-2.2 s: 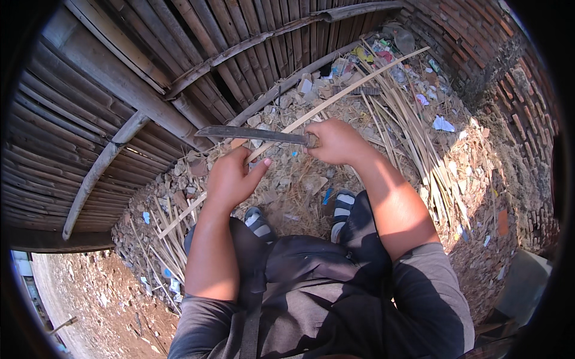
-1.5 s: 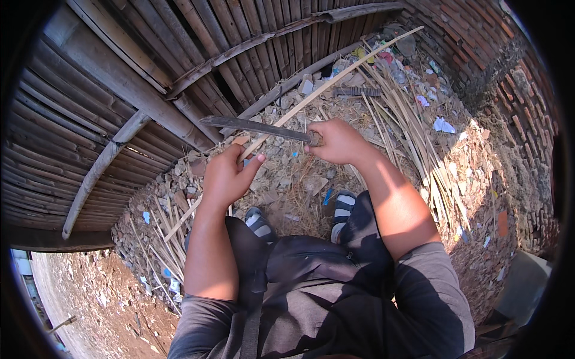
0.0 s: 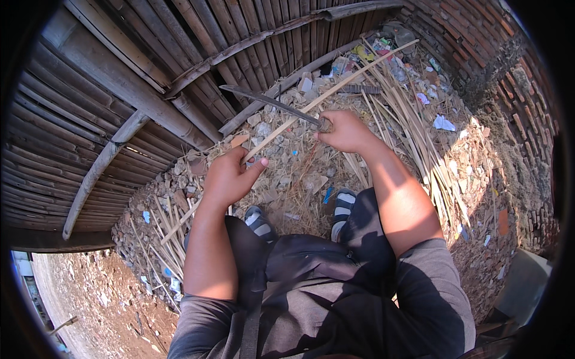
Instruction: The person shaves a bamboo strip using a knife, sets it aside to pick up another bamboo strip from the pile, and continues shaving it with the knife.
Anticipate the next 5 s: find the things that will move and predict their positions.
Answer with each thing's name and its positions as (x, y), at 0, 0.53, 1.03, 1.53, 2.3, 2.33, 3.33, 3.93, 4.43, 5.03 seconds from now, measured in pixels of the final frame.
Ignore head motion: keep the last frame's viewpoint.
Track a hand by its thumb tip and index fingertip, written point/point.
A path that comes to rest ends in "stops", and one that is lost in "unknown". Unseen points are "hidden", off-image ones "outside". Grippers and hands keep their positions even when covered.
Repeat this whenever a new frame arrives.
long-bladed knife: (283, 107) (300, 95) (281, 112) (286, 109) (290, 106) (290, 108) (289, 112) (298, 98) (333, 69) (341, 60)
long pale bamboo strip: (288, 123) (288, 122) (290, 126) (288, 129) (290, 131) (291, 132) (291, 135) (291, 129) (289, 123) (295, 122)
right hand: (316, 138)/(321, 121) (326, 130)/(331, 115) (316, 141)/(318, 124) (319, 138)/(321, 123) (323, 137)/(326, 119) (322, 138)/(325, 121) (321, 141)/(324, 123) (327, 132)/(333, 117) (342, 115)/(351, 102) (346, 108)/(354, 97)

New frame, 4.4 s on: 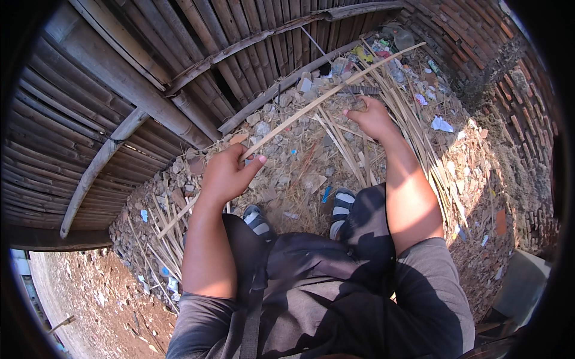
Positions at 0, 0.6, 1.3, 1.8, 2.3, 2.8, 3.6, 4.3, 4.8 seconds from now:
long-bladed knife: (334, 68) (342, 60) (333, 63) (272, 117) (312, 78) (307, 79) (344, 60) (302, 83) (297, 88)
right hand: (342, 114)/(351, 101) (346, 107)/(354, 97) (342, 109)/(354, 94) (314, 137)/(313, 120) (332, 116)/(339, 103) (326, 119)/(333, 107) (347, 107)/(356, 99) (327, 121)/(334, 111) (321, 123)/(327, 110)

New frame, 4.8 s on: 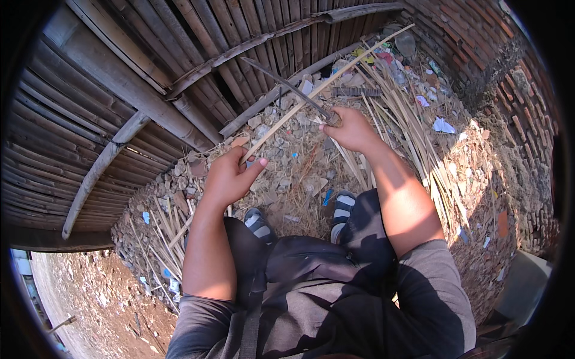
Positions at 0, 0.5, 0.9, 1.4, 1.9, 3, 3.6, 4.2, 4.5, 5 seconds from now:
long-bladed knife: (296, 92) (289, 102) (293, 99) (292, 101) (289, 104) (322, 74) (323, 72) (338, 75) (346, 71) (355, 65)
long pale bamboo strip: (287, 118) (289, 120) (288, 122) (287, 124) (287, 126) (282, 111) (300, 112) (322, 109) (321, 102) (308, 108)
right hand: (321, 127)/(327, 114) (319, 134)/(325, 122) (322, 133)/(328, 119) (320, 135)/(325, 121) (319, 137)/(323, 124) (339, 118)/(345, 103) (341, 115)/(346, 104) (357, 127)/(361, 111) (365, 117)/(371, 106) (364, 109)/(370, 101)

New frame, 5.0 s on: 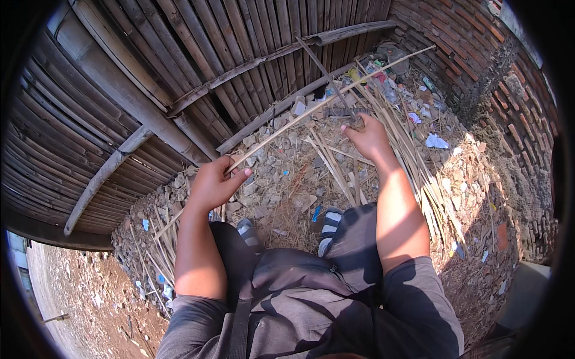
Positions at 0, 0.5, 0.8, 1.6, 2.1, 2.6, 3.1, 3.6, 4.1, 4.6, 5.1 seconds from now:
long-bladed knife: (333, 84) (291, 102) (283, 118) (264, 139) (268, 131) (282, 116) (282, 116) (254, 141) (272, 117) (293, 104) (317, 93)
long pale bamboo strip: (287, 127) (265, 139) (267, 145) (272, 152) (268, 143) (269, 142) (272, 145) (271, 143) (270, 141) (272, 145) (271, 153)
left hand: (251, 174)/(234, 176) (242, 177)/(226, 180) (247, 179)/(230, 178) (252, 184)/(238, 183) (255, 178)/(240, 177) (258, 182)/(240, 183) (260, 184)/(243, 184) (264, 184)/(246, 182) (269, 181)/(248, 182) (264, 187)/(244, 185) (256, 189)/(237, 188)
right hand: (342, 127)/(349, 118) (309, 144)/(316, 133) (309, 152)/(315, 141) (299, 162)/(302, 147) (300, 157)/(306, 143) (307, 150)/(314, 137) (304, 147)/(311, 134) (293, 160)/(300, 149) (301, 152)/(303, 141) (313, 143)/(314, 135) (327, 136)/(329, 127)

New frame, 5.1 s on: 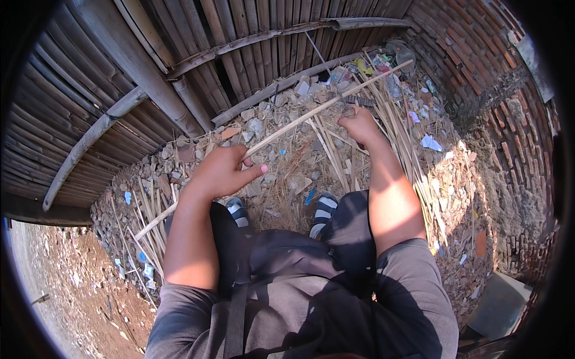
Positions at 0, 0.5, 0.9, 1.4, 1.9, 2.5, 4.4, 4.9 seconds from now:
long-bladed knife: (332, 75) (298, 96) (265, 118) (263, 113) (295, 86) (270, 107) (320, 79) (319, 80)
long pale bamboo strip: (283, 130) (284, 111) (291, 113) (285, 118) (287, 117) (283, 114) (280, 123) (282, 129)
left hand: (263, 167)/(240, 164) (262, 158)/(241, 158) (265, 164)/(246, 158) stops
right hand: (336, 120)/(338, 111) (321, 129)/(325, 124) (306, 139)/(308, 126) (304, 140)/(311, 131) (311, 134)/(318, 131) (301, 145)/(302, 134) (331, 123)/(336, 118) (329, 122)/(334, 114)

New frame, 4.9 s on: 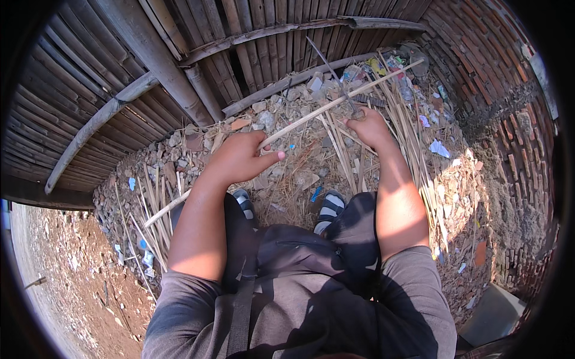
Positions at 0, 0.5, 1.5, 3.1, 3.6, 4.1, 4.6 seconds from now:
long-bladed knife: (336, 78) (321, 89) (391, 86) hidden hidden hidden (408, 142)
long pale bamboo strip: (297, 124) (295, 129) (246, 104) (177, 288) hidden hidden hidden
left hand: (283, 157)/(261, 151) (286, 158)/(265, 151) (220, 141)/(207, 146) (192, 299)/(183, 297) (167, 241)/(162, 238) (191, 171)/(187, 163) (294, 126)/(288, 115)
right hand: (344, 121)/(349, 113) (336, 129)/(342, 119) (370, 105)/(376, 109) (405, 163)/(405, 163) (383, 211)/(386, 212) (385, 213)/(389, 212) (417, 171)/(415, 165)

